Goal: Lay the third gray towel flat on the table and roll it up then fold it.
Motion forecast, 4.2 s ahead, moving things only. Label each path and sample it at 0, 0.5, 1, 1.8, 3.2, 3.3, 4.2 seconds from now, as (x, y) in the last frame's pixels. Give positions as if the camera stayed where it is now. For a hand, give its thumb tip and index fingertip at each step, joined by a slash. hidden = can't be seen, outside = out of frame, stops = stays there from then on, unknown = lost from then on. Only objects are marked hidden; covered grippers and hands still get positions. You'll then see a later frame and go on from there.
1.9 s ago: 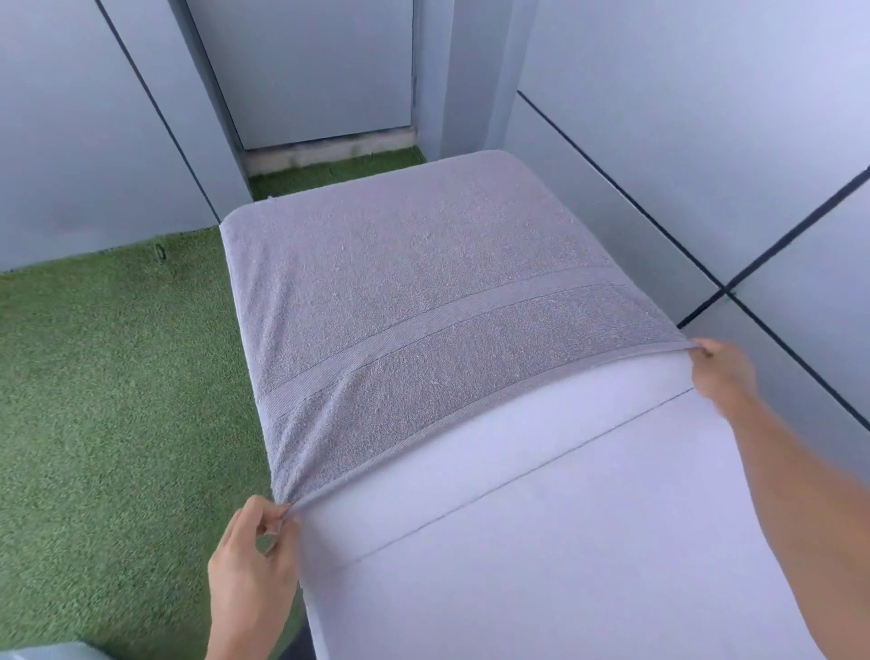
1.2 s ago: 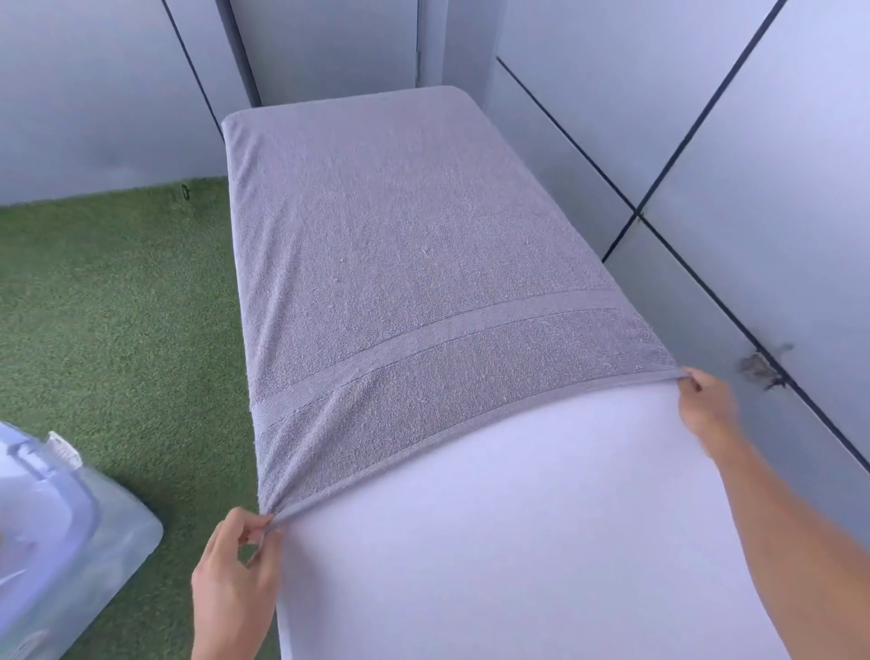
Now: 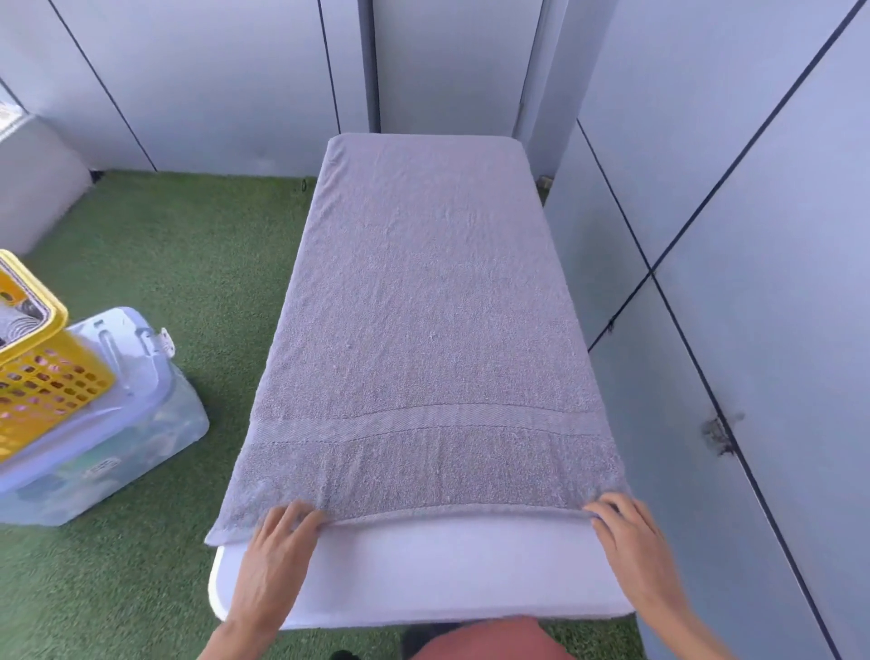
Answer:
left hand: (318, 540)/(329, 527) (256, 558)/(272, 547) (232, 554)/(247, 548) (225, 576)/(246, 542) (221, 564)/(237, 547) (224, 555)/(236, 552) (217, 531)/(242, 518)
right hand: (597, 532)/(588, 517) (615, 548)/(602, 534) (627, 563)/(611, 564) (629, 560)/(618, 548) (636, 555)/(624, 538) (637, 554)/(623, 536) (647, 544)/(629, 536)

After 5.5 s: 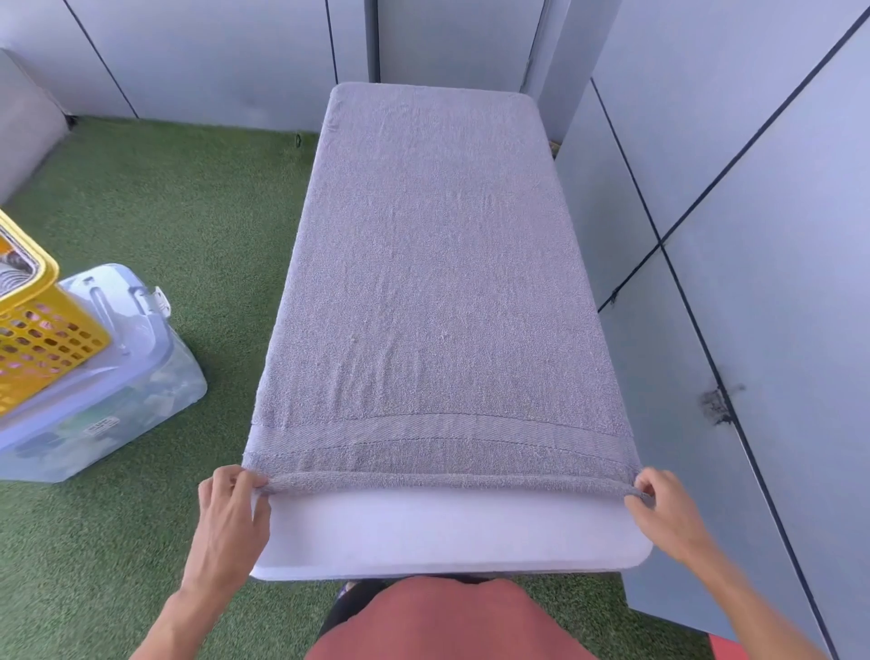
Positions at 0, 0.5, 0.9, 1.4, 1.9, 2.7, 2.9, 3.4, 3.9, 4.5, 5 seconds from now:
gray terry towel: (438, 256) (438, 257) (437, 259) (435, 257) (436, 264) (435, 266) (436, 271) stops
left hand: (262, 511)/(262, 492) (250, 494)/(260, 473) (242, 484)/(249, 466) (251, 509)/(259, 480) (246, 482)/(260, 479) (250, 489)/(265, 478) (248, 480)/(264, 468) (255, 498)/(267, 473) (248, 469)/(262, 456) (254, 465)/(269, 453) (249, 478)/(263, 463)
right hand: (633, 502)/(642, 503) (636, 498)/(629, 484) (635, 489)/(628, 486) (626, 510)/(620, 481) (637, 498)/(630, 487) (636, 496)/(626, 488) (628, 497)/(623, 487) (617, 506)/(616, 476) (624, 479)/(618, 466) stops

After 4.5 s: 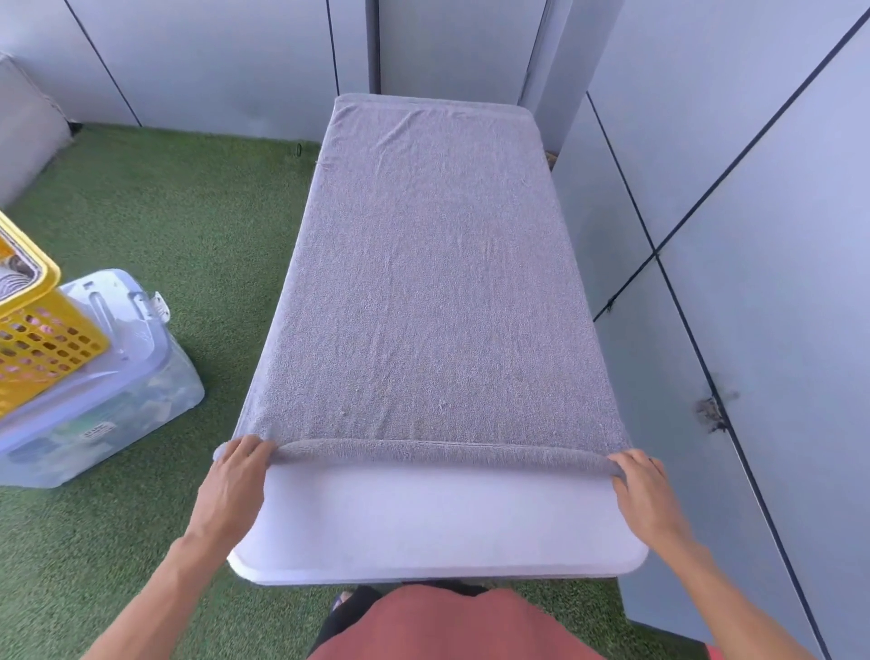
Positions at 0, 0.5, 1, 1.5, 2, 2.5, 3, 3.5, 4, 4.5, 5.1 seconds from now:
gray terry towel: (435, 279) (435, 283) (436, 284) (436, 288) (433, 292) (436, 296) (438, 306) (437, 301) (436, 314) stops
left hand: (252, 469)/(267, 457) (247, 482)/(262, 467) (240, 471)/(261, 465) (260, 488)/(268, 468) (247, 473)/(266, 469) (267, 491)/(275, 461) (245, 479)/(269, 467) (278, 489)/(279, 447) (259, 471)/(275, 454) (282, 480)/(284, 434) (264, 445)/(284, 428)
right hand: (623, 486)/(614, 467) (620, 482)/(614, 471) (626, 477)/(606, 461) (616, 493)/(613, 471) (628, 490)/(611, 474) (599, 509)/(609, 473) (619, 500)/(603, 474) (600, 502)/(611, 463) (614, 501)/(602, 472) (598, 489)/(605, 450) (604, 462)/(607, 448)

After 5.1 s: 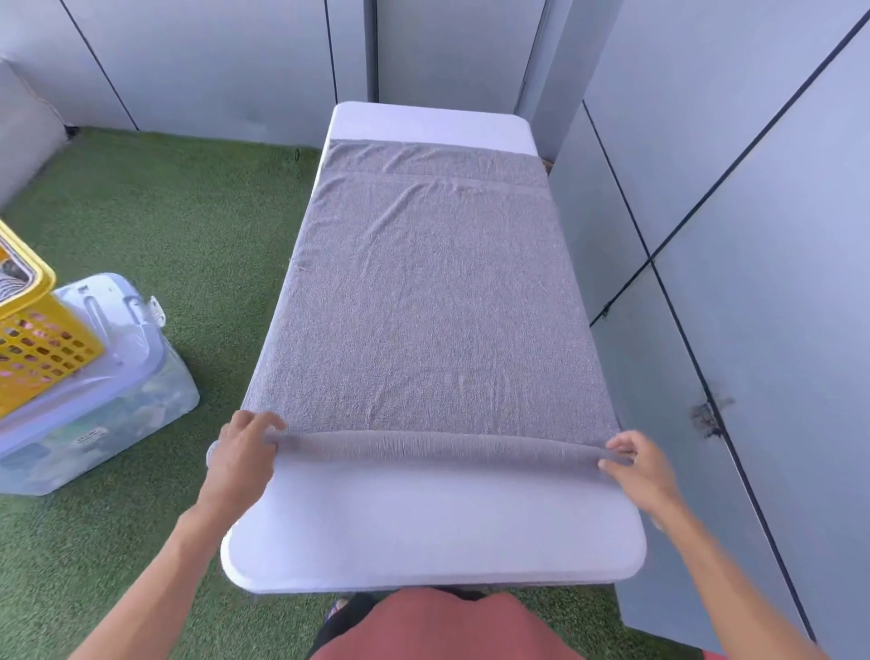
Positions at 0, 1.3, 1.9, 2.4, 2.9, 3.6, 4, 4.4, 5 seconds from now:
gray terry towel: (432, 316) (432, 321) (433, 332) (433, 329) (433, 345) (433, 363) (432, 356) (436, 364) (433, 365)
left hand: (261, 452)/(280, 434) (279, 471)/(286, 436) (270, 438)/(285, 425) (270, 461)/(290, 432) (265, 449)/(279, 442) (266, 462)/(291, 445) (263, 507)/(276, 452) (257, 476)/(284, 453) (285, 489)/(284, 438)
right hand: (600, 468)/(604, 454) (584, 479)/(587, 448) (584, 455)/(591, 444) (583, 461)/(583, 434) (586, 469)/(585, 457) (592, 489)/(583, 464) (577, 520)/(590, 479) (590, 492)/(590, 476) (576, 508)/(595, 462)

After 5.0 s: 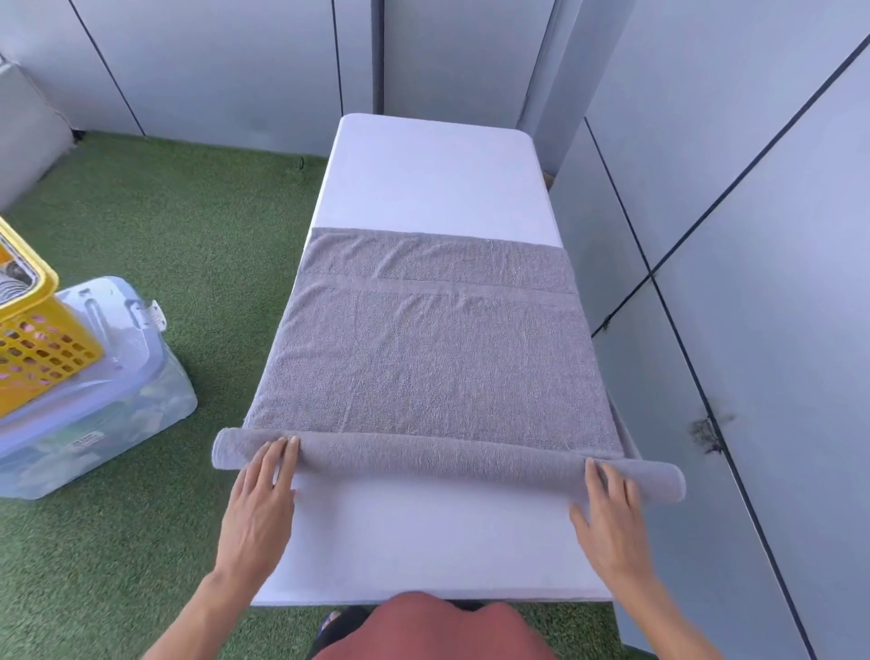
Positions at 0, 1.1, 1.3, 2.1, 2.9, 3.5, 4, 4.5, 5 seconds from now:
gray terry towel: (435, 376) (436, 376) (436, 388) (435, 389) (438, 402) (437, 409) (437, 412) (439, 428) (442, 448)
left hand: (283, 498)/(285, 447) (298, 466)/(299, 425) (290, 465)/(294, 434) (286, 467)/(296, 432) (288, 482)/(294, 428) (273, 448)/(293, 422) (284, 454)/(301, 432) (299, 471)/(309, 446) (305, 474)/(318, 444)
right hand: (577, 523)/(596, 476) (573, 489)/(577, 447) (575, 484)/(576, 457) (574, 481)/(576, 446) (553, 490)/(578, 445) (578, 461)/(581, 447) (566, 471)/(571, 441) (565, 485)/(574, 463) (569, 492)/(568, 460)

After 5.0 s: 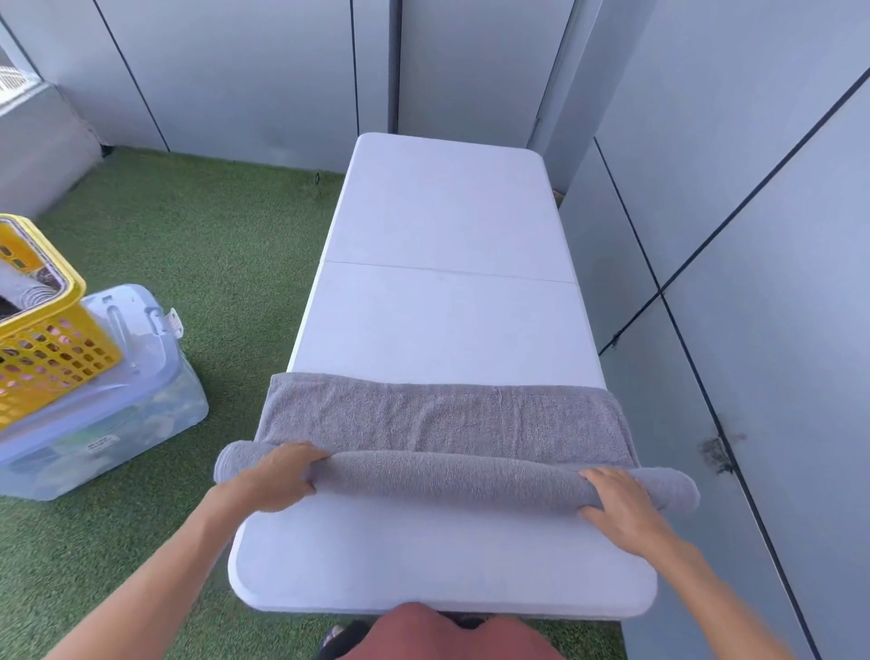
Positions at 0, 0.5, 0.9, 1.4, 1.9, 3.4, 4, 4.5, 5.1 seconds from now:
gray terry towel: (451, 459) (454, 451) (448, 476) (455, 450) (452, 470) (397, 436) (57, 432) outside outside
left hand: (317, 480)/(330, 451) (331, 503)/(330, 448) (314, 488)/(329, 452) (312, 497)/(320, 439) (303, 468)/(305, 439) (388, 470)/(381, 485) outside outside outside
right hand: (578, 507)/(577, 475) (564, 515)/(578, 472) (577, 520)/(576, 488) (569, 509)/(573, 461) (592, 485)/(594, 457) (379, 505)/(434, 421) (37, 468)/(96, 389) outside outside

